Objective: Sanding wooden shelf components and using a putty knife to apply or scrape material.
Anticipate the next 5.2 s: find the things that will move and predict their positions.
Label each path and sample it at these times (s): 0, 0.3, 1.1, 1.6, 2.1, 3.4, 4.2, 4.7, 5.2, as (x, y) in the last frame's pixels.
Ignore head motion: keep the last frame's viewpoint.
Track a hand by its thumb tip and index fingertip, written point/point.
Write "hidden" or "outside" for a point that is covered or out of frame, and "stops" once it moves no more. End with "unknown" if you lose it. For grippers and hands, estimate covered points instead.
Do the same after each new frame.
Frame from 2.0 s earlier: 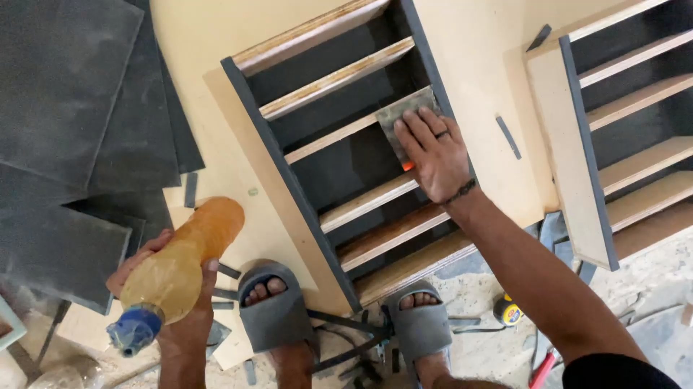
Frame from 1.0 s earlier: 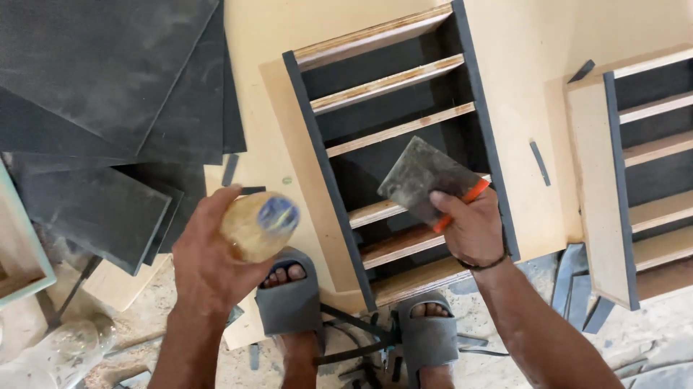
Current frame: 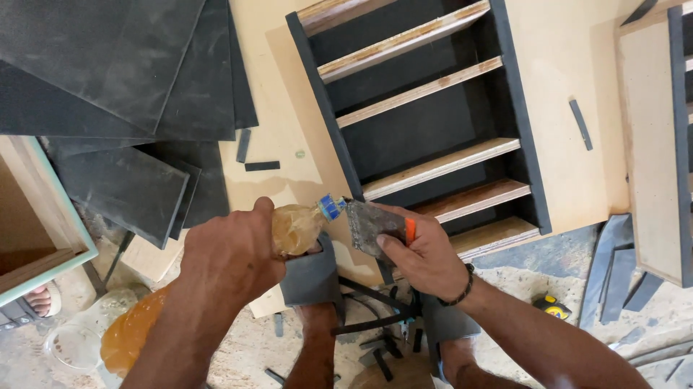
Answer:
plastic bottle of amber glue with blue cap: (206, 281) (206, 282) (218, 287) (188, 187) (211, 193) (208, 197) stops
metal putty knife with orange grip: (379, 230) (379, 230) (404, 215) (480, 139) (373, 136) (418, 122) (463, 107) (456, 109) (470, 166)
left hand: (278, 266)/(266, 226) (276, 269)/(263, 224) (284, 264)/(274, 231) (225, 197)/(154, 174) (245, 199)/(177, 178) (245, 196)/(177, 177) (242, 207)/(177, 185) stops
right hand: (380, 236)/(365, 212) (381, 238)/(366, 213) (399, 233)/(409, 193) (477, 153)/(494, 122) (372, 153)/(354, 140) (407, 142)/(398, 129) (448, 119)/(441, 107) (443, 123)/(438, 109) (454, 178)/(453, 167)

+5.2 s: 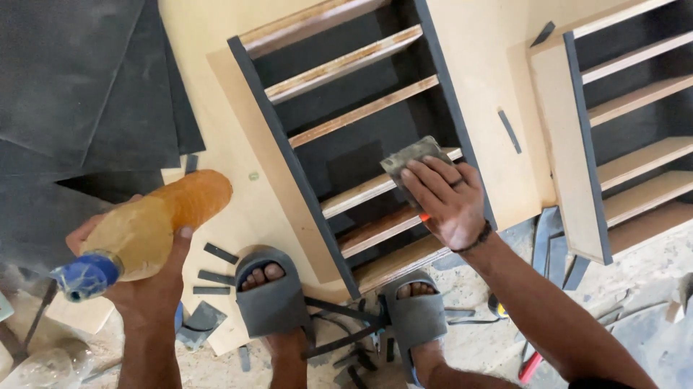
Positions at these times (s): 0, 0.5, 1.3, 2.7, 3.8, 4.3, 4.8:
plastic bottle of amber glue with blue cap: (146, 230) (145, 231) (148, 236) (142, 228) (150, 235) (228, 266) (184, 376)
metal putty knife with orange grip: (419, 173) (363, 219) (372, 218) (442, 185) (396, 209) (409, 241) (393, 273)
left hand: (189, 231)/(107, 222) (189, 230)/(108, 224) (194, 230)/(110, 224) (185, 222)/(106, 215) (188, 226)/(105, 229) (260, 280)/(209, 227) (271, 330)/(257, 293)
right hand: (406, 186)/(403, 175) (357, 235)/(346, 225) (368, 234)/(352, 219) (435, 202)/(425, 189) (389, 230)/(377, 210) (418, 250)/(409, 216) (395, 284)/(381, 252)

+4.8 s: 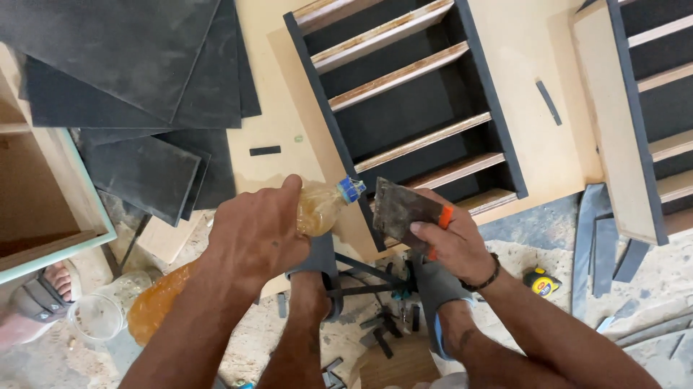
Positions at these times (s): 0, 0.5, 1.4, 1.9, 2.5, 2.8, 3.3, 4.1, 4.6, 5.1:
plastic bottle of amber glue with blue cap: (233, 265) (222, 269) (238, 268) (225, 165) (230, 171) (229, 172) (224, 175) stops
metal putty knife with orange grip: (412, 216) (394, 222) (429, 204) (427, 225) (399, 216) (403, 219) (442, 202) (482, 184) (475, 191) (476, 260)
left hand: (301, 245)/(292, 213) (306, 246)/(296, 203) (307, 247)/(307, 210) (256, 174)/(204, 145) (254, 178)/(201, 158) (256, 178)/(200, 158) (254, 181)/(198, 166) (250, 184)/(197, 168) (250, 180)/(198, 167) (269, 191)/(223, 170)
right hand: (413, 226)/(402, 197) (405, 229)/(382, 200) (434, 221)/(443, 181) (432, 249)/(424, 213) (391, 236)/(379, 222) (393, 241)/(384, 228) (421, 259)/(421, 209) (473, 200)/(461, 191) (468, 206)/(457, 196) (491, 292)/(478, 257)

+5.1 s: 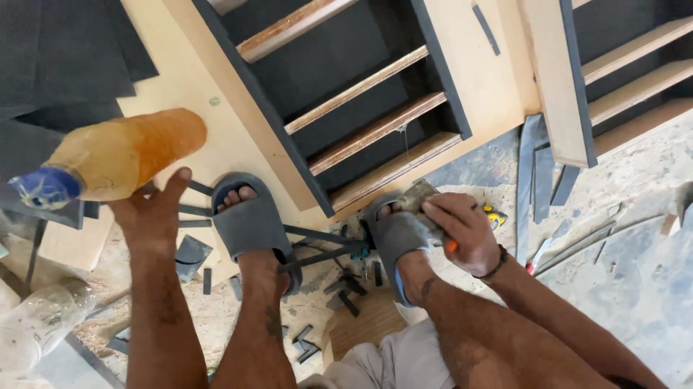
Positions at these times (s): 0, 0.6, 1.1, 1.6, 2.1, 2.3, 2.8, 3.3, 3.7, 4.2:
metal putty knife with orange grip: (424, 211) (419, 140) (502, 155) (472, 143) (527, 53) (658, 98) (602, 168) (546, 210) outside outside
plywood shelf unit with black lining: (325, 56) (325, 56) (325, 56) (325, 30) outside stops
plywood shelf unit with black lining: (617, 49) (617, 49) (617, 49) (617, 49) (617, 49) (617, 49) (617, 49) (564, 51) (513, 104) (509, 95)
left hand: (185, 168)/(118, 150) (288, 194)/(274, 182) (297, 187)/(279, 170) (288, 162)/(282, 142) (258, 4)/(205, 0) (389, 137)/(370, 136) (544, 130)/(526, 142) (461, 163)/(442, 154) (440, 203)/(413, 188) (428, 200)/(406, 184)
right hand: (442, 241)/(427, 207) (430, 161)/(407, 143) (497, 169)/(506, 148) (483, 152)/(463, 119) (538, 63)/(540, 46) (678, 108)/(691, 79) (627, 168)/(607, 140) (570, 204)/(512, 184) (564, 7)/outside outside

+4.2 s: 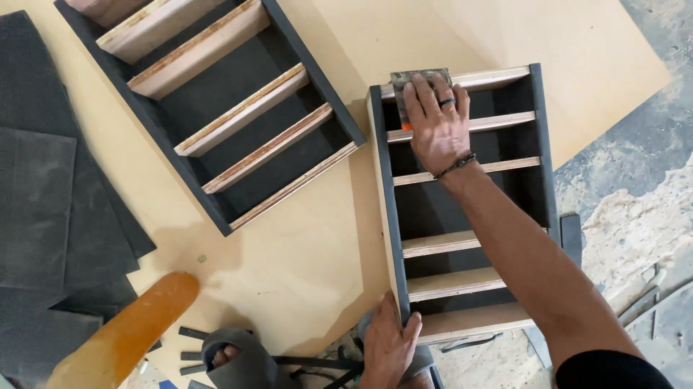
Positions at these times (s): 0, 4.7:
plastic bottle of amber glue with blue cap: (114, 348) (281, 308)
metal putty knife with orange grip: (420, 95) (489, 150)
plywood shelf unit with black lining: (468, 203) (491, 208)
left hand: (416, 314)/(394, 295) (307, 331)/(246, 268)
right hand: (421, 105)/(408, 87) (489, 165)/(488, 150)

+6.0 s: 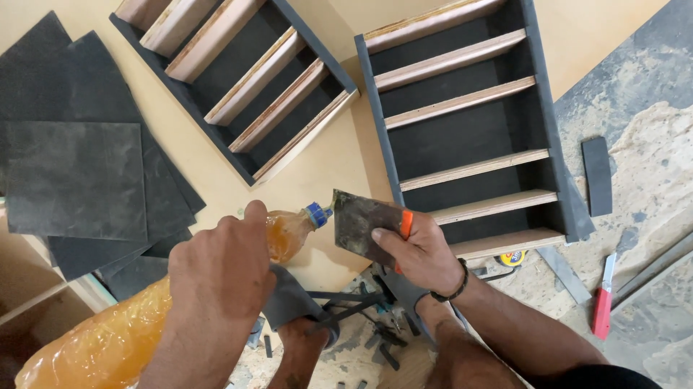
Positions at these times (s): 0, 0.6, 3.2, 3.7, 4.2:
plastic bottle of amber glue with blue cap: (157, 313) (187, 303) (221, 237) stops
metal putty knife with orange grip: (370, 229) (399, 205) (475, 77) (407, 92) (410, 89)
left hand: (255, 269)/(250, 235) (271, 259)/(266, 231) (233, 242)/(216, 223) (224, 223)/(204, 215) (230, 233)/(188, 220)
right hand: (375, 230)/(359, 217) (415, 210)/(407, 184) (473, 92)/(469, 74) (409, 106)/(393, 89) (413, 102)/(397, 87)

